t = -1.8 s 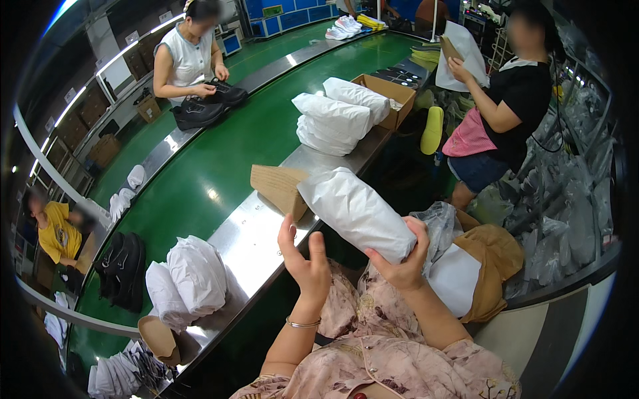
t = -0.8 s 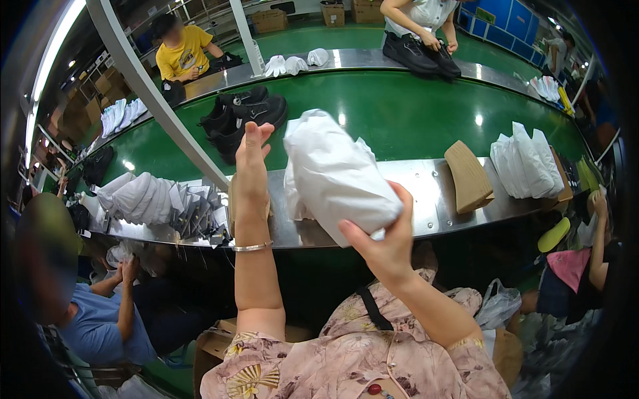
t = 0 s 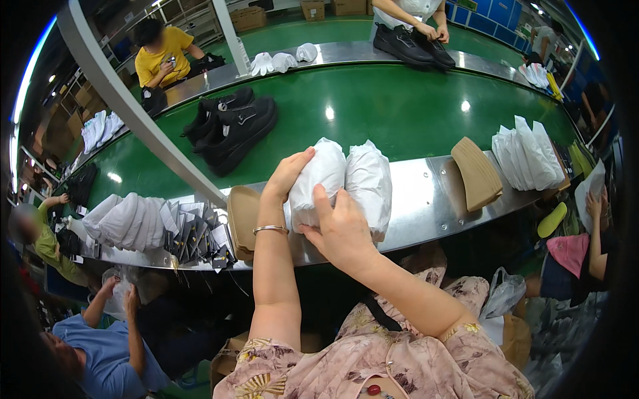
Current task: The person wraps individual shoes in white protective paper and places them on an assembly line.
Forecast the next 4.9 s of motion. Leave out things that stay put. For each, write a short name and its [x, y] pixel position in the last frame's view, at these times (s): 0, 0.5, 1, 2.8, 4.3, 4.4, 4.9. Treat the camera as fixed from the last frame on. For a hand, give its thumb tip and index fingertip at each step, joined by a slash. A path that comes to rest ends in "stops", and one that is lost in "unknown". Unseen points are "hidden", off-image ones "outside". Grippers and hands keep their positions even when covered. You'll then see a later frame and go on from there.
brown cardboard shoe form: [242, 217] [242, 217] [242, 217] [260, 226] [405, 254] [454, 248] [497, 291]
left hand: [312, 149]/[319, 156] [306, 148]/[309, 150] [301, 148]/[312, 157] [242, 241]/[236, 236] [214, 216]/[207, 208] [238, 238]/[233, 219] [496, 268]/[493, 275]
right hand: [310, 225]/[321, 186] [331, 237]/[347, 177] [355, 228]/[361, 178] [247, 235]/[251, 239] [435, 262]/[423, 240] [480, 255]/[471, 238] [491, 306]/[491, 294]

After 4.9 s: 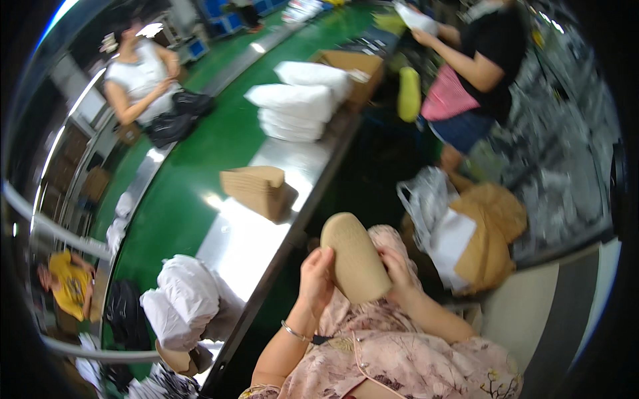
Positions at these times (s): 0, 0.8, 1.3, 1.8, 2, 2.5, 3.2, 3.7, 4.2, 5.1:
brown cardboard shoe form: [354, 257] [390, 274] [399, 270] [397, 271] [398, 272] [393, 265] [385, 253] [379, 244] [379, 239] hidden
white wrapping paper sheet: [451, 244] [451, 244] [448, 236] [448, 238] [449, 240] [439, 243] [406, 275] [399, 285] [392, 281] [387, 278]
left hand: [326, 247]/[335, 250] [376, 262]/[381, 263] [389, 260]/[393, 264] [388, 260]/[390, 264] [387, 262]/[389, 264] [384, 260]/[387, 254] [379, 260]/[386, 256] [376, 261]/[378, 257] [377, 257]/[379, 242] [372, 226]/[369, 232]
right hand: [381, 259]/[369, 251] [422, 252]/[427, 247] [429, 258]/[430, 262] [442, 254]/[441, 255] [439, 260]/[439, 262] [420, 269]/[417, 257] [400, 260]/[410, 237] [390, 280]/[402, 248] [390, 275]/[404, 249] [389, 285]/[391, 250]

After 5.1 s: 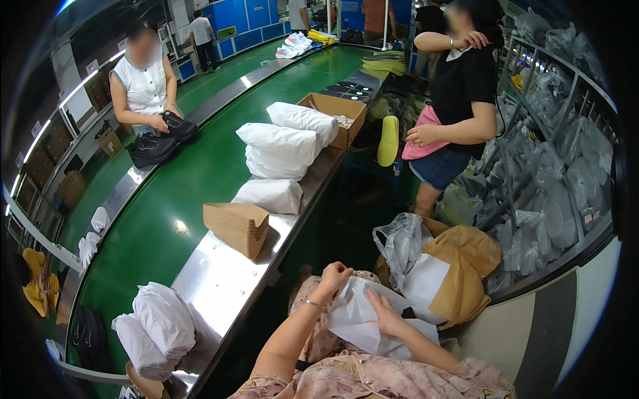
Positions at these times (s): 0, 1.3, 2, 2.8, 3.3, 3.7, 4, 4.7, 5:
white wrapping paper sheet: [367, 317] [368, 266] [362, 310] [365, 311] [359, 286] [344, 291] [342, 291] [339, 284] [327, 289]
left hand: [352, 268]/[348, 273] [346, 263]/[319, 244] [336, 270]/[322, 259] [350, 265]/[337, 256] [341, 279]/[329, 266] [317, 292]/[334, 281] [317, 295]/[323, 268] [312, 291]/[336, 281] [293, 301]/[332, 280]
right hand: [367, 324]/[370, 291] [360, 280]/[368, 246] [364, 312]/[373, 287] [350, 301]/[359, 273] [356, 276]/[366, 259] [373, 271]/[354, 274] [374, 271]/[344, 275] [370, 272]/[357, 272] [353, 275]/[340, 278]

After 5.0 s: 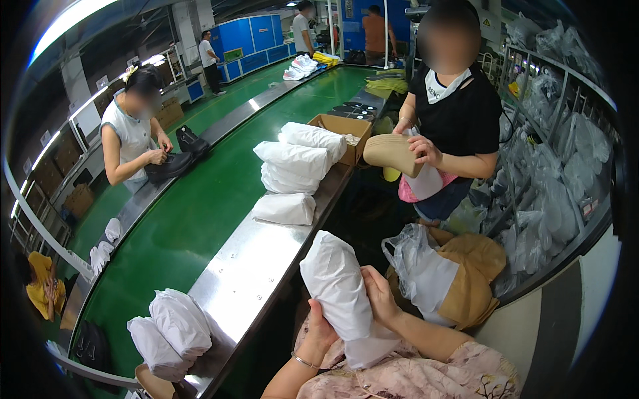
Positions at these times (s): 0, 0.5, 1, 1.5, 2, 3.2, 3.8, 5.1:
white wrapping paper sheet: [339, 289] [323, 277] [321, 267] [312, 264] [305, 260] [304, 262] [307, 305] [158, 344]
left hand: [309, 300]/[344, 282] [321, 288]/[329, 271] [330, 286]/[323, 264] [299, 276]/[328, 261] [295, 267]/[315, 254] [319, 286]/[319, 266] [253, 293]/[267, 287] [122, 335]/[125, 323]
right hand: [363, 275]/[351, 279] [371, 300]/[363, 258] [355, 308]/[370, 259] [349, 297]/[355, 273] [340, 274]/[346, 269] [324, 312]/[350, 253] [332, 332]/[339, 298] [160, 373]/[164, 337]

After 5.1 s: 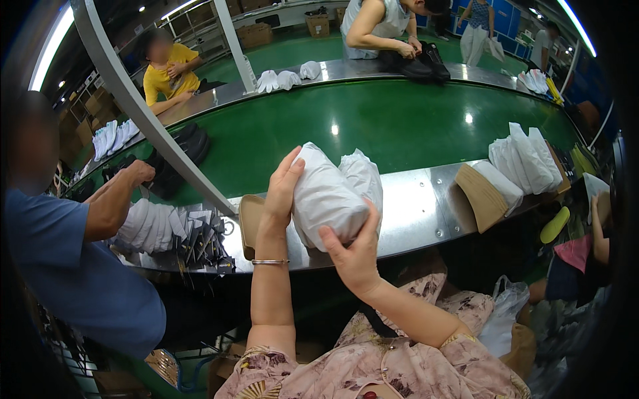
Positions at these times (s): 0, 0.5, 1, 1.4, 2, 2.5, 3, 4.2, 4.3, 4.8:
brown cardboard shoe form: [250, 221] [250, 221] [250, 221] [250, 221] [262, 221] [266, 208] [301, 221] [470, 304] [474, 306] [479, 312]
left hand: [299, 160]/[304, 151] [304, 166]/[311, 158] [276, 166]/[273, 159] [233, 244]/[226, 234] [259, 243]/[248, 233] [250, 240]/[244, 232] [238, 237]/[231, 229] [464, 286]/[465, 291] [467, 288]/[467, 293] [473, 294]/[473, 298]
right hand: [322, 229]/[362, 200] [310, 235]/[322, 198] [319, 234]/[340, 191] [330, 252]/[341, 226] [262, 237]/[264, 240] [261, 245]/[263, 237] [347, 249]/[329, 231] [482, 333]/[477, 335] [482, 325]/[473, 333] [476, 336]/[473, 345]

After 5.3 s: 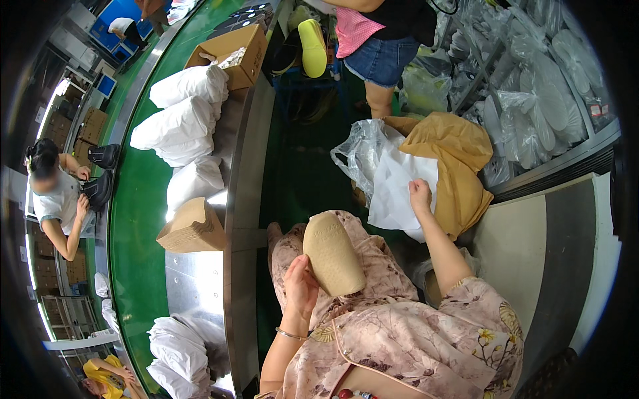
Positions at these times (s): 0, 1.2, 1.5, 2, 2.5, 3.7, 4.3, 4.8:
brown cardboard shoe form: [332, 253] [315, 231] [307, 233] hidden hidden hidden hidden hidden
white wrapping paper sheet: [401, 192] [372, 255] [374, 248] [384, 247] [392, 245] [381, 251] [365, 250] [325, 251]
left hand: [304, 256]/[309, 257] [317, 253]/[320, 249] [327, 260]/[323, 248] [335, 262]/[336, 250] [340, 232]/[323, 223] [349, 261]/[345, 258] [353, 250]/[351, 251] [298, 254]/[300, 238]
right hand: [409, 184]/[412, 186] [338, 256]/[333, 227] [338, 266]/[315, 251] [354, 268]/[326, 235] [363, 258]/[343, 235] [361, 261]/[334, 235] [353, 232]/[347, 217] [337, 225]/[323, 225]

